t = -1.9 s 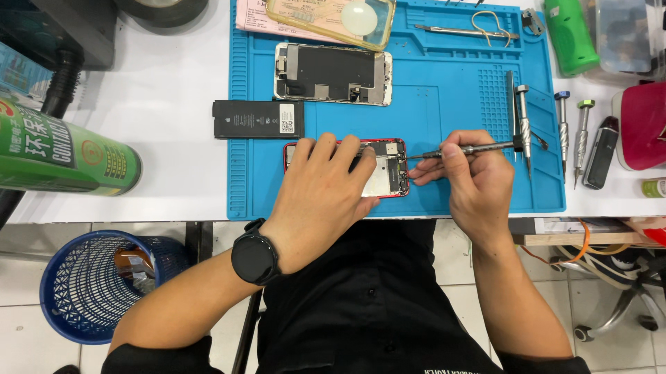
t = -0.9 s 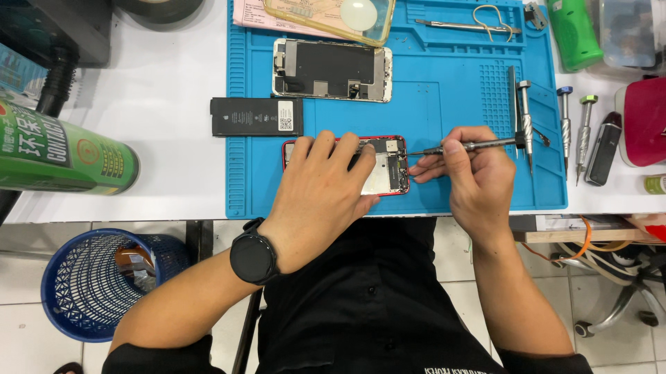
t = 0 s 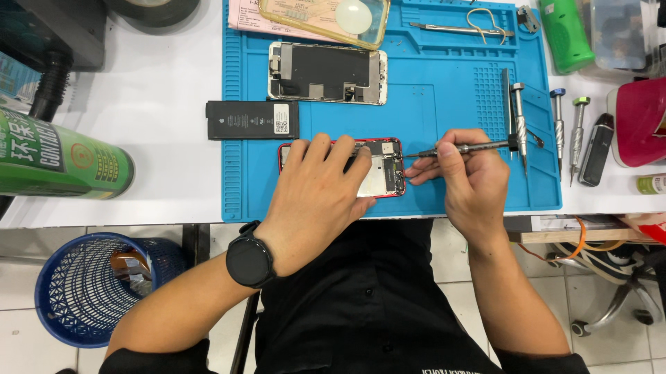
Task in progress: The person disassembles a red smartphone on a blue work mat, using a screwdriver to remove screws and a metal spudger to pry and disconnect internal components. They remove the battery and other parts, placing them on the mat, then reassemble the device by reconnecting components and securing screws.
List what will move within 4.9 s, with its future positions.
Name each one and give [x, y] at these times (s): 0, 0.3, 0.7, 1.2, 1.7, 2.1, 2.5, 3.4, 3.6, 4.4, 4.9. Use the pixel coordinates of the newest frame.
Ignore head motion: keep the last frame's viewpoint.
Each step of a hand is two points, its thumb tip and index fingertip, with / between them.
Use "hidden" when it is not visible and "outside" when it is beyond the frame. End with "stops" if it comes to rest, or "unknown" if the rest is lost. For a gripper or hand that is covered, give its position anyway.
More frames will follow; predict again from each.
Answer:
opened red smartphone body: [341, 169] [342, 169] [341, 169] [341, 168] [345, 168] [345, 168] [343, 169] [357, 180] [356, 180] [359, 181] [360, 184]
silver screwdriver with black cap: [461, 150] [461, 151] [461, 154] [461, 154] [480, 161] [413, 187] [420, 163] [443, 165] [427, 166] stops
left hand: [370, 202]/[361, 159] [371, 200]/[362, 159] [371, 202]/[361, 160] [373, 194]/[358, 158] [342, 153]/[349, 161] [349, 184]/[347, 154] [354, 207]/[339, 142] [359, 175]/[350, 159] [359, 173]/[347, 161] [364, 169]/[349, 163] [361, 167]/[342, 166]
right hand: [443, 141]/[437, 145] [441, 144]/[437, 146] [441, 146]/[437, 150] [440, 146]/[437, 148] [444, 153]/[463, 153] [398, 175]/[391, 185] [393, 165]/[403, 161] [406, 175]/[432, 162] [388, 179]/[418, 163] stops

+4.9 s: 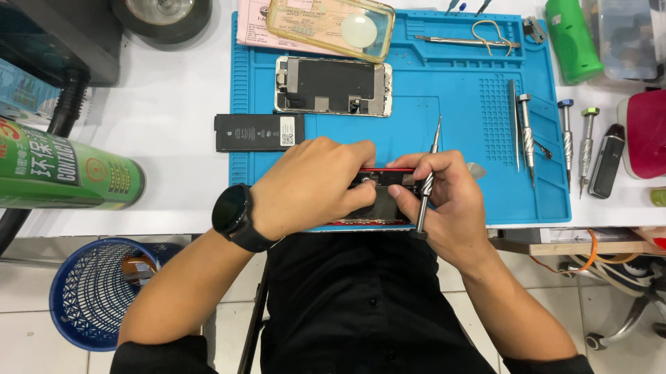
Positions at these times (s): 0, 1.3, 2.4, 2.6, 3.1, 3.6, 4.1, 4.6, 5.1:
left hand: [365, 181]/[346, 179] [373, 183]/[362, 178] [382, 183]/[359, 184] [381, 184]/[358, 187] [376, 188]/[360, 185] [376, 189]/[361, 184] [380, 189]/[361, 184] [385, 186]/[361, 189] [389, 186]/[364, 191]

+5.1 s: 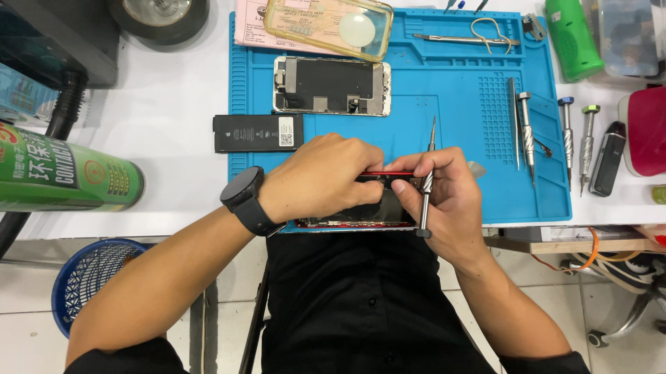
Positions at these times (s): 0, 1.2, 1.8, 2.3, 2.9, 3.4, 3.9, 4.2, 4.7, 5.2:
silver screwdriver with black cap: [429, 180] [433, 174] [571, 147] [534, 96] [504, 93] [525, 97] [489, 88] [508, 110] [502, 160] [525, 177]
left hand: [389, 186]/[364, 191] [370, 232]/[379, 161] [375, 223]/[372, 155] [388, 221]/[387, 169] [392, 220]/[392, 173] [390, 220]/[393, 174] [391, 222]/[393, 171] [393, 177]/[390, 148] [406, 184]/[406, 185] [402, 192]/[396, 196]
right hand: [392, 183]/[418, 174] [401, 178]/[425, 169] [539, 129]/[538, 117] [496, 93]/[600, 44] [475, 91]/[562, 43] [496, 91]/[584, 51] [470, 90]/[524, 58] [484, 110]/[552, 81] [481, 162]/[556, 132] [505, 173]/[593, 151]

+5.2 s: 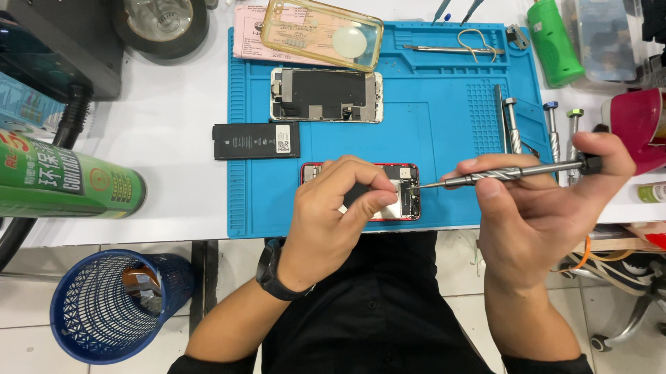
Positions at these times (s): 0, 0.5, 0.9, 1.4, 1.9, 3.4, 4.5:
silver screwdriver with black cap: [507, 175] [519, 218] [508, 217] [514, 203] [475, 165] [440, 161] [484, 158]
left hand: [392, 191]/[387, 195] [379, 191]/[391, 215] [379, 190]/[390, 217] [396, 203]/[402, 176] [393, 229]/[386, 179] [391, 227]/[387, 178] [419, 237]/[385, 240]
right hand: [489, 172]/[566, 148] [488, 208]/[596, 208] [469, 210]/[582, 206] [476, 200]/[631, 190] [453, 166]/[523, 143] [432, 166]/[463, 138] [465, 159]/[540, 131]

